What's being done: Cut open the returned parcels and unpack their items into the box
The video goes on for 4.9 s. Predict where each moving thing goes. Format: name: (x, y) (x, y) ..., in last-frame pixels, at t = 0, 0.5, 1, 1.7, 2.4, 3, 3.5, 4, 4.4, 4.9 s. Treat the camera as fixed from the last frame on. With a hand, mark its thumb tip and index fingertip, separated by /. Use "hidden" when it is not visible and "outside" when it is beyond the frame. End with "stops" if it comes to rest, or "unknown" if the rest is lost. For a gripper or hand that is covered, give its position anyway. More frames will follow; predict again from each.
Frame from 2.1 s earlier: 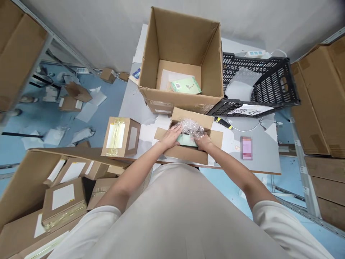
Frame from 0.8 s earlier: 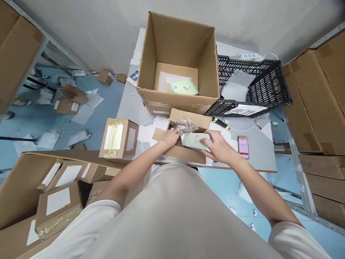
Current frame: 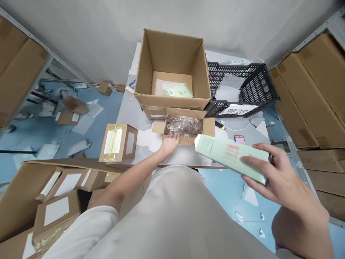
green product carton: (232, 157) (183, 149) (182, 150) (187, 152) (188, 155) (182, 153) (183, 154) (188, 159) (192, 155) (196, 156)
pink thermos bottle: hidden hidden hidden hidden (187, 151) (185, 152) (187, 152) (203, 144) (189, 133) (192, 137)
left hand: (175, 140)/(179, 137) (177, 136)/(179, 124) (185, 161)/(180, 141) (183, 158)/(185, 140) (188, 161)/(185, 151) (188, 162)/(181, 148) (188, 159)/(185, 146) (190, 163)/(181, 139) (194, 154)/(189, 138) (190, 153)/(190, 139)
right hand: (241, 175)/(238, 159) (185, 157)/(181, 151) (183, 160)/(179, 140) (191, 156)/(185, 150) (196, 158)/(195, 153) (188, 154)/(186, 153) (191, 154)/(186, 151) (217, 151)/(207, 134) (209, 149)/(206, 139) (205, 121)/(199, 111)

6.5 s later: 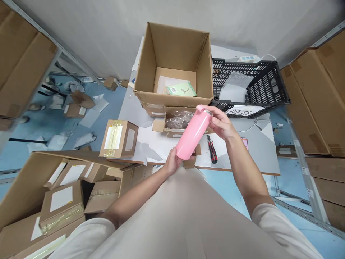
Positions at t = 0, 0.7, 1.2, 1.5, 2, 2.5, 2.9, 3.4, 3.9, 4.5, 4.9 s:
green product carton: (192, 160) (192, 160) (190, 157) (187, 158) (184, 155) (182, 154) (185, 154) (185, 153) (184, 151) (184, 151) (197, 141)
pink thermos bottle: (194, 134) (197, 134) (207, 135) (203, 145) (190, 150) (183, 151) (184, 149) hidden hidden hidden hidden
left hand: (175, 147)/(190, 145) (179, 149)/(186, 144) (192, 169)/(189, 145) (190, 161)/(186, 149) (189, 160)/(182, 147) (185, 160)/(179, 149) (185, 160)/(177, 148) (183, 165)/(183, 147) (184, 161)/(180, 143) (183, 159)/(183, 148) (183, 159)/(182, 138)
right hand: (211, 120)/(202, 109) (215, 125)/(202, 107) (216, 134)/(223, 119) (207, 148)/(219, 135) (186, 152)/(196, 142) (178, 157)/(186, 146) (193, 156)/(198, 144) (191, 157)/(187, 149) (187, 150)/(184, 144) (185, 159)/(184, 150) (197, 149)/(198, 139)

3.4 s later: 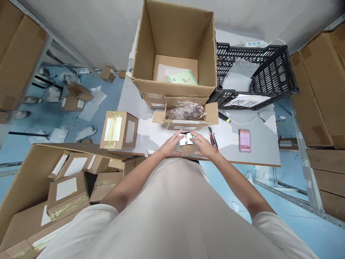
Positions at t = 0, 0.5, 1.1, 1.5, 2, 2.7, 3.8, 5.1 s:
green product carton: (187, 144) (185, 142) (186, 143) (199, 133) (194, 142) (195, 147) (310, 55) (224, 82)
left hand: (184, 156)/(184, 139) (186, 152)/(181, 135) (185, 150)/(184, 140) (184, 150)/(183, 129) (185, 154)/(183, 137) (194, 154)/(193, 141) (184, 151)/(184, 142) (171, 131)/(153, 120)
right hand: (192, 148)/(189, 140) (189, 141)/(185, 135) (186, 151)/(185, 141) (199, 140)/(200, 130) (195, 149)/(194, 141) (194, 156)/(192, 145) (284, 60)/(342, 23) (228, 85)/(233, 76)

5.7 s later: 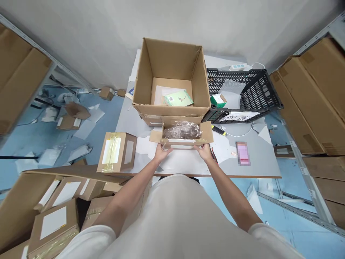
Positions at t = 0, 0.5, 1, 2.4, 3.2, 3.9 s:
opened small cardboard parcel: (182, 135) (180, 150) (184, 149) (227, 219) (213, 196) (213, 196)
clear bubble wrap: (182, 131) (182, 131) (182, 131) (182, 131) (276, 174) (257, 204)
left hand: (172, 148)/(167, 142) (167, 166)/(159, 149) (171, 165)/(164, 152) (237, 216)/(233, 195) (192, 169)/(186, 162) (265, 209)/(260, 200)
right hand: (193, 145)/(198, 138) (194, 159)/(199, 150) (192, 171)/(202, 163) outside/(273, 258) (248, 172)/(266, 170) (254, 222)/(262, 215)

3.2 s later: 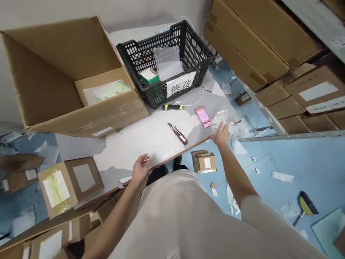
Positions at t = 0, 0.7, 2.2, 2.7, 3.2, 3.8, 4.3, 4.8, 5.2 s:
clear bubble wrap: (226, 124) (229, 156) hidden hidden hidden hidden hidden hidden hidden
small parcel with yellow tape: (70, 185) hidden (73, 182) (129, 150) (145, 145) (147, 146) (149, 147) (149, 147) (145, 147)
left hand: (153, 159)/(149, 155) (227, 158)/(224, 152) (53, 219)/(53, 211) (95, 170)/(97, 160) (126, 158)/(117, 152) (122, 158)/(121, 152) (123, 162)/(125, 156) (131, 167)/(130, 159) (118, 156)/(123, 161)
right hand: (210, 134)/(222, 124) (223, 172)/(228, 163) unknown

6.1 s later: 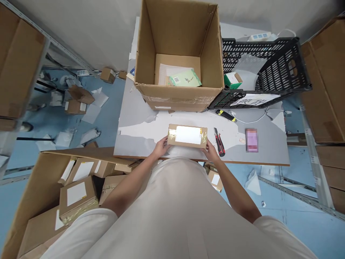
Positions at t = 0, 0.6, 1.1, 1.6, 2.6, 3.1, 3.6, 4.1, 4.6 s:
red and black utility knife: (219, 142) (219, 142) (219, 142) (219, 142) (220, 126) (185, 133) (181, 133) (186, 133) (218, 137)
left hand: (172, 146)/(171, 136) (172, 134)/(170, 141) (170, 153)/(171, 142) (170, 138)/(170, 144) (178, 149)/(181, 142) (176, 145)/(181, 141) stops
right hand: (201, 149)/(203, 137) (202, 135)/(200, 141) (202, 154)/(201, 142) (205, 139)/(203, 143) (217, 135)/(218, 129) (192, 136)/(180, 132) (190, 136)/(178, 132) (194, 136)/(181, 132) (233, 141)/(216, 136)

